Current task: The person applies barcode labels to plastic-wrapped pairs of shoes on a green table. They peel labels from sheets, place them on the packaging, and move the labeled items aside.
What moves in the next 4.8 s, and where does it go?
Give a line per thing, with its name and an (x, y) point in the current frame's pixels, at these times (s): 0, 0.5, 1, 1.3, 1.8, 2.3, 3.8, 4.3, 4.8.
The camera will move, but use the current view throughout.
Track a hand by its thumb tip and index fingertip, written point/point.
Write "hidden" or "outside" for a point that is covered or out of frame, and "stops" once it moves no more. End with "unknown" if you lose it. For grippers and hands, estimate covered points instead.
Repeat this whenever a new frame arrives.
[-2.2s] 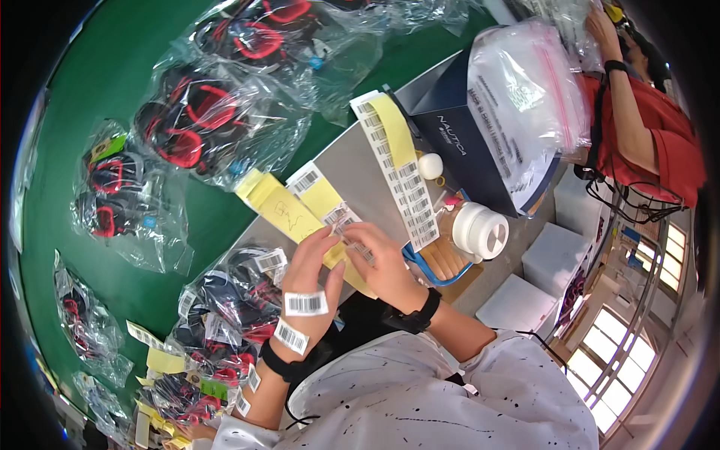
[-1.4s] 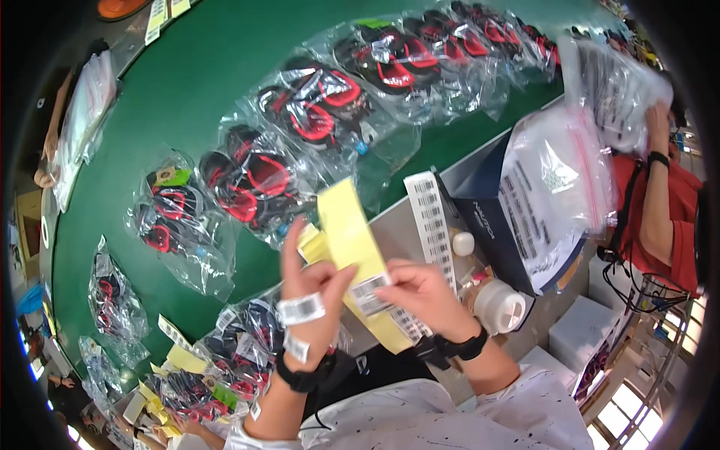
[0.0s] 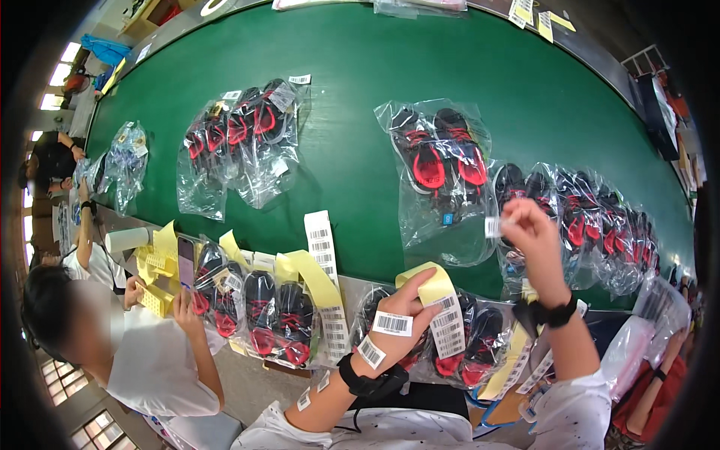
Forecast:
yellow-backed barcode label strip: (443, 309) (453, 293) (467, 266) (466, 265) (441, 262) (484, 258) (451, 259) (462, 249) (444, 264)
bagged black and red shoes: (522, 214) (522, 214) (522, 214) (522, 214) (498, 214) (504, 177) stops
white barcode label: (493, 227) (486, 97) (464, 99) (462, 97) (407, 73) stops
white barcode label: hidden hidden hidden hidden hidden (497, 254) (450, 237) (462, 242) (560, 151)
white barcode label: (393, 324) (396, 320) (421, 302) (421, 304) (385, 293) (425, 289) (383, 259) (394, 265) (388, 283)
left hand: (434, 310)/(428, 273) (446, 305)/(432, 256) (467, 288)/(457, 243) (465, 286)/(457, 248) (437, 275)/(431, 247) (479, 269)/(482, 247) (433, 241)/(434, 228) (440, 248)/(441, 227) (431, 270)/(427, 231)
right hand: (506, 224)/(512, 226) (473, 103)/(475, 105) (457, 115)/(463, 115) (466, 112)/(479, 102) (503, 234)/(531, 210) (500, 262)/(501, 253) (473, 254)/(480, 234) (487, 264)/(494, 255) (530, 166)/(531, 161)

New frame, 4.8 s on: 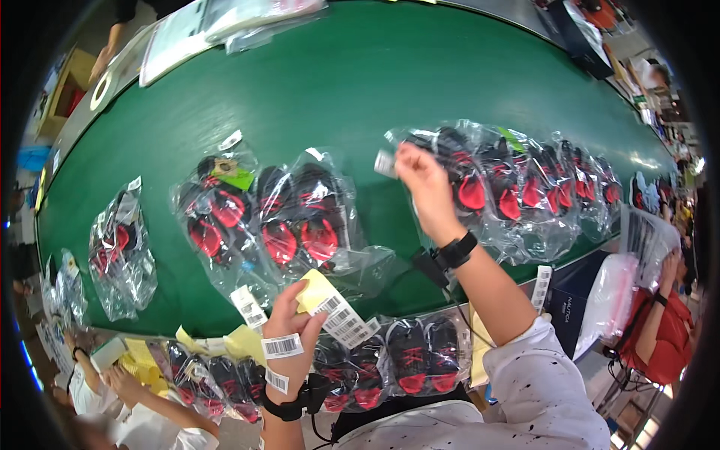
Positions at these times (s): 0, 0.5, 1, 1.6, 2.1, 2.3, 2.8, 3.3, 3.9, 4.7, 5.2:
yellow-backed barcode label strip: (331, 308) (346, 312) (349, 315) (375, 317) (402, 307) (405, 305) (401, 291) (396, 243) (396, 272) (451, 293) (474, 272)
bagged black and red shoes: (457, 180) (457, 180) (457, 180) (423, 182) (372, 180) stops
bagged black and red shoes with green tag: (515, 183) (515, 183) (515, 183) (515, 183) (515, 183) (515, 183) (515, 183) (515, 183) (515, 183) (468, 183) (479, 182)
white barcode label: (386, 164) (365, 125) (329, 152) (326, 159) stops
white barcode label: hidden hidden hidden hidden (408, 291) (412, 289) (406, 276) (410, 187) (407, 125) (458, 125) (458, 125)
white barcode label: (282, 346) (299, 352) (303, 356) (316, 352) (346, 349) (351, 346) (352, 330) (342, 293) (344, 317) (391, 329) (433, 316)
left hand: (319, 319)/(303, 285) (337, 324)/(318, 293) (344, 328)/(322, 293) (362, 320)/(353, 293) (390, 298)/(386, 277) (393, 295)/(391, 277) (393, 290)/(386, 271) (384, 256)/(365, 224) (388, 285)/(365, 252) (438, 290)/(407, 246) (472, 279)/(453, 244)
right hand: (399, 164)/(399, 156) (360, 166)/(379, 128) (337, 142)/(340, 143) (435, 208)/(449, 162) (415, 287)/(412, 276) (421, 285)/(421, 275) (416, 269)/(421, 264) (402, 177)/(400, 179) (398, 121)/(403, 122) (469, 210)/(480, 164) (492, 260)/(499, 256)

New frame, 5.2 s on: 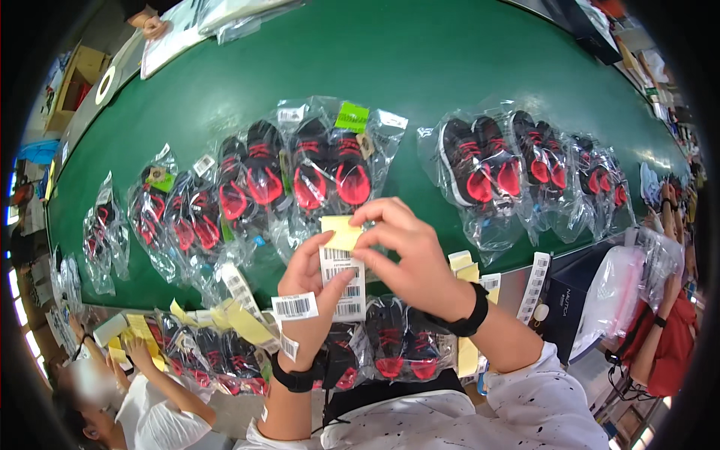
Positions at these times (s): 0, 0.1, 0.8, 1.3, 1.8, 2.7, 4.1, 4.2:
yellow-backed barcode label strip: (342, 264) (339, 261) (350, 253) (342, 262) (357, 257) (389, 245) (390, 239) (389, 238)
bagged black and red shoes: (481, 163) (481, 163) (481, 163) (481, 158) (394, 160) stops
white barcode label: (340, 254) (349, 240) (385, 124) (389, 120) hidden hidden hidden hidden
white barcode label: hidden hidden hidden hidden hidden (405, 246) (437, 102) (437, 102)
white barcode label: (295, 306) (292, 303) (299, 296) (294, 310) (308, 310) (341, 295) (360, 310) (362, 308)
left hand: (347, 272)/(329, 233) (341, 266)/(319, 227) (345, 260)/(326, 224) (331, 278)/(323, 248) (360, 273)/(355, 242) (395, 255)/(399, 238) (406, 271)/(397, 244) (405, 271)/(399, 247)
right hand: (360, 253)/(370, 250) (372, 230)/(382, 229) (397, 121)/(398, 127) (499, 165)/(511, 143) (405, 230)/(404, 201) (426, 252)/(426, 240) (531, 138)/(538, 121) (538, 153)/(545, 137)

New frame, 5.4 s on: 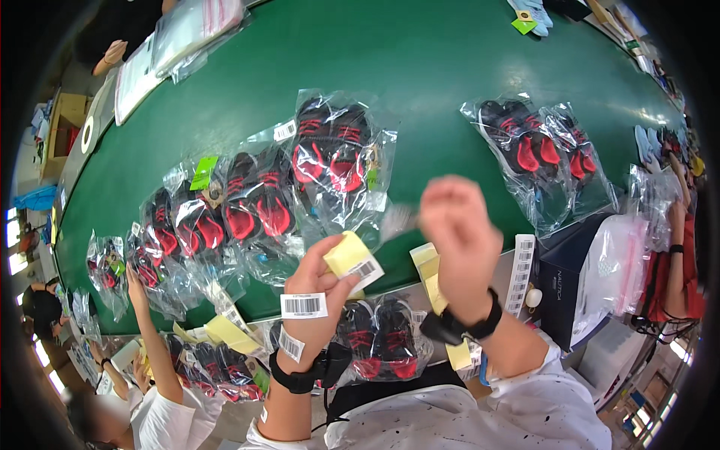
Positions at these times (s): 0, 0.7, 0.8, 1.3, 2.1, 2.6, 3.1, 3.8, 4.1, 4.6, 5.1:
yellow-backed barcode label strip: (352, 261) (349, 271) (349, 271) (362, 274) (351, 266) (399, 248) (417, 246) (436, 235) (435, 243) (445, 249) (385, 395)
bagged black and red shoes: (335, 150) (335, 150) (335, 150) (351, 146) (332, 160) stops
bagged black and red shoes: (522, 139) (522, 139) (522, 139) (522, 139) (514, 143) (418, 127) stops
white barcode label: (397, 219) (454, 103) (448, 104) (419, 135) (424, 123) hidden hidden hidden hidden hidden hidden
white barcode label: (364, 271) (361, 279) (361, 279) (374, 281) (345, 274) (402, 254) (423, 246) (488, 200) (476, 103) (458, 110) (466, 124)
white barcode label: (304, 305) (304, 318) (305, 319) (317, 320) (301, 328) (341, 306) (367, 300) (392, 278) (395, 288) (409, 300) (336, 431)
left hand: (352, 282)/(338, 240) (352, 287)/(334, 249) (353, 288)/(334, 250) (364, 289)/(345, 253) (340, 281)/(315, 248) (393, 257)/(389, 238) (414, 253)/(410, 236) (433, 248)/(422, 215) (433, 260)/(423, 227) (450, 268)/(438, 236) (365, 421)/(364, 424)
right hand: (421, 208)/(423, 197) (446, 124)/(451, 114) (443, 122)/(446, 114) (408, 124)/(411, 126) (523, 154)/(539, 133) (424, 246)/(422, 231) (442, 250)/(443, 233) (487, 200)/(492, 200) (472, 104)/(470, 107) (453, 111)/(458, 114) (507, 144)/(513, 160)

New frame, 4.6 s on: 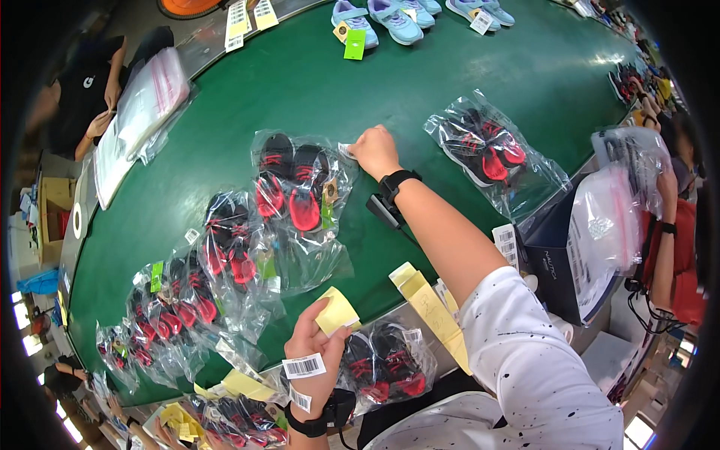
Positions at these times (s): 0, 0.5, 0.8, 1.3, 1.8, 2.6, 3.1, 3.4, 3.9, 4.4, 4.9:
yellow-backed barcode label strip: (336, 313) (365, 427) hidden hidden hidden hidden hidden hidden hidden hidden hidden
bagged black and red shoes: (484, 147) (484, 147) (484, 147) (484, 147) (484, 147) (484, 147) (420, 157) (376, 177) stops
long barcode label strip: (505, 245) (505, 245) (505, 245) (510, 286) (511, 280) (520, 291) (437, 347) (403, 328) (365, 333) (375, 310) (430, 280)
white barcode label: (348, 151) (334, 177) stops
white barcode label: hidden hidden hidden hidden hidden hidden hidden (356, 290) (351, 314) (362, 301) (394, 110)
white barcode label: (304, 366) outside outside (366, 420) (404, 371) (463, 297) (366, 363) (330, 364) (319, 349) (337, 333) (366, 313)
left hand: (344, 330)/(328, 301) outside outside (340, 427)/(333, 422) (445, 359)/(443, 347) (487, 284)/(479, 284) (403, 320)/(370, 283) (362, 314)/(347, 288) (360, 308)/(355, 288) (383, 296)/(374, 269) (413, 288)/(398, 254)
right hand: (354, 147)/(361, 147) (406, 170)/(421, 183) (478, 270)/(484, 278) (512, 295)/(519, 291) (504, 302)/(504, 300) (500, 330)/(502, 327) (427, 175)/(443, 135) (367, 289)/(383, 286) (380, 311)/(380, 295) (392, 286)/(392, 282) (397, 106)/(401, 107)

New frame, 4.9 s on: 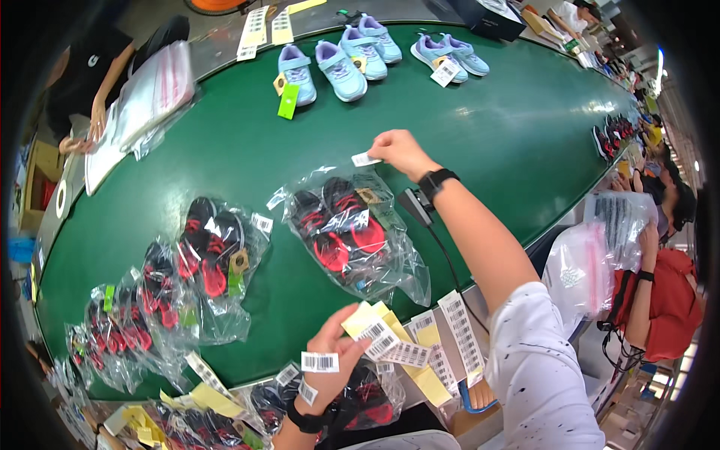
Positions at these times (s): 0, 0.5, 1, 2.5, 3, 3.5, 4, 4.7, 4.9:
long barcode label strip: (382, 340) (397, 328) (465, 352) (446, 336) stops
white barcode label: (366, 159) (354, 166) (323, 213) hidden hidden hidden hidden hidden hidden
white barcode label: (319, 362) (353, 363) (414, 384) (399, 351) stops
left hand: (367, 343)/(355, 307) (397, 344)/(391, 308) (441, 361)/(421, 320) (377, 399)/(382, 377) (377, 401)/(381, 375) (378, 402)/(380, 372) (379, 401)/(380, 372) (396, 369)/(399, 364) (395, 367)/(399, 363)
right hand: (370, 152)/(375, 154) (363, 164)/(368, 145) (470, 361)/(458, 357) (410, 352)/(411, 355) (403, 370)/(409, 371) stops

